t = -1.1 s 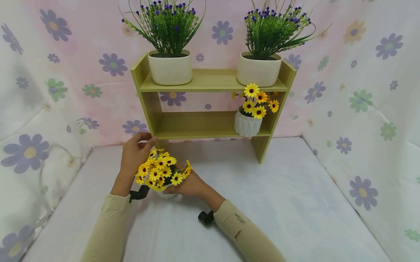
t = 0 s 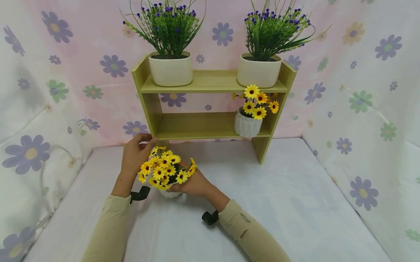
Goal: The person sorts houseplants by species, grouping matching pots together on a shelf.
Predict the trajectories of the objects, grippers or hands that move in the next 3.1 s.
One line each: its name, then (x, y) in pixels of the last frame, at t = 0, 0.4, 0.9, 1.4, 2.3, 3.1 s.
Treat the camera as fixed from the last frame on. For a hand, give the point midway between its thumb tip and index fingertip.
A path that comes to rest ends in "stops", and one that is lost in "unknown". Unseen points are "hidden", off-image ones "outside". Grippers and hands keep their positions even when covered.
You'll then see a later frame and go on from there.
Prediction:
white pot of yellow daisies: (167, 173) (169, 167) (173, 149) (176, 134) (179, 120) (175, 116)
right hand: (161, 177) (163, 169) (167, 154) (170, 138) (175, 121) (171, 113)

